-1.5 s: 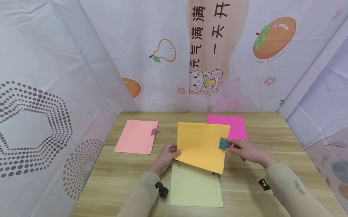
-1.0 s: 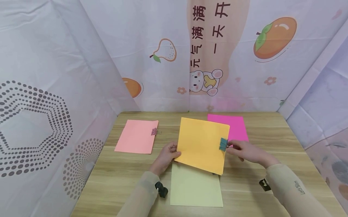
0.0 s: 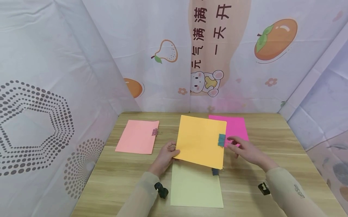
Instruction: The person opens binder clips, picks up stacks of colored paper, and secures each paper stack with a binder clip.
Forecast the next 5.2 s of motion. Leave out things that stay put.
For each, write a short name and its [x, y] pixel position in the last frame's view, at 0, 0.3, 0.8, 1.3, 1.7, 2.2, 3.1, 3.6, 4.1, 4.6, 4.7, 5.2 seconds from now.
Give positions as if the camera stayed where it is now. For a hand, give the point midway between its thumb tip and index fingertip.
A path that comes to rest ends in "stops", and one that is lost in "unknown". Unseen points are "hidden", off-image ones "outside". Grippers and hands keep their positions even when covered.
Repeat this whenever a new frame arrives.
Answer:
orange-yellow paper stack: [201, 141] [197, 137] [191, 135] [189, 133] stops
teal binder clip: [222, 140] [217, 137] [209, 133] [205, 131] [204, 132] stops
left hand: [178, 150] [176, 147] [172, 144] [170, 142] [169, 140] [167, 139] [176, 146] [177, 151] stops
right hand: [227, 143] [230, 143] [241, 148] [251, 154] [257, 158] [263, 159] [266, 156] [266, 154] [265, 154] [263, 154] [263, 154] [259, 156]

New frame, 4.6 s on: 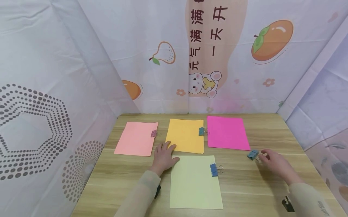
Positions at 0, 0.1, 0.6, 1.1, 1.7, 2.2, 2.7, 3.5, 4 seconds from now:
right hand: [262, 154] [262, 155] [258, 156] [257, 158] [257, 158] [258, 159] [259, 161] stops

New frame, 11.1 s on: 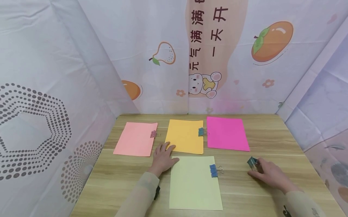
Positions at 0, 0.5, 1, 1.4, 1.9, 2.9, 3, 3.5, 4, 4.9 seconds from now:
left hand: [176, 153] [176, 153] [176, 154] [175, 154] [174, 153] [211, 149] [213, 150] [221, 152] [219, 157] [212, 149]

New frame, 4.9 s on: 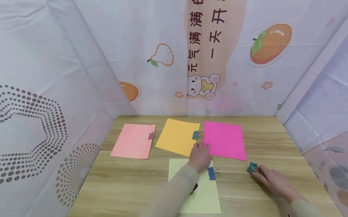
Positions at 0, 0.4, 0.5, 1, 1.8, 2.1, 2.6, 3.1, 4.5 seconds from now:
magenta paper stack: [224, 140] [223, 140] [224, 140] [224, 139] [224, 140] [224, 140] [224, 140] [225, 143] [226, 150]

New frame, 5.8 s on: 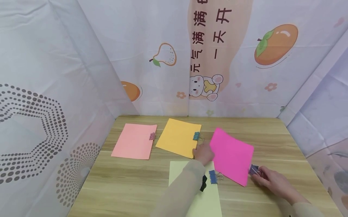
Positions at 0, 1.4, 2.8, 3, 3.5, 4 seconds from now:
teal binder clip: [254, 170] [253, 161] [251, 156] [252, 155] stops
magenta paper stack: [231, 156] [222, 141] [226, 152] stops
left hand: [209, 153] [201, 143] [201, 151] stops
right hand: [257, 179] [257, 170] [256, 165] [255, 164] stops

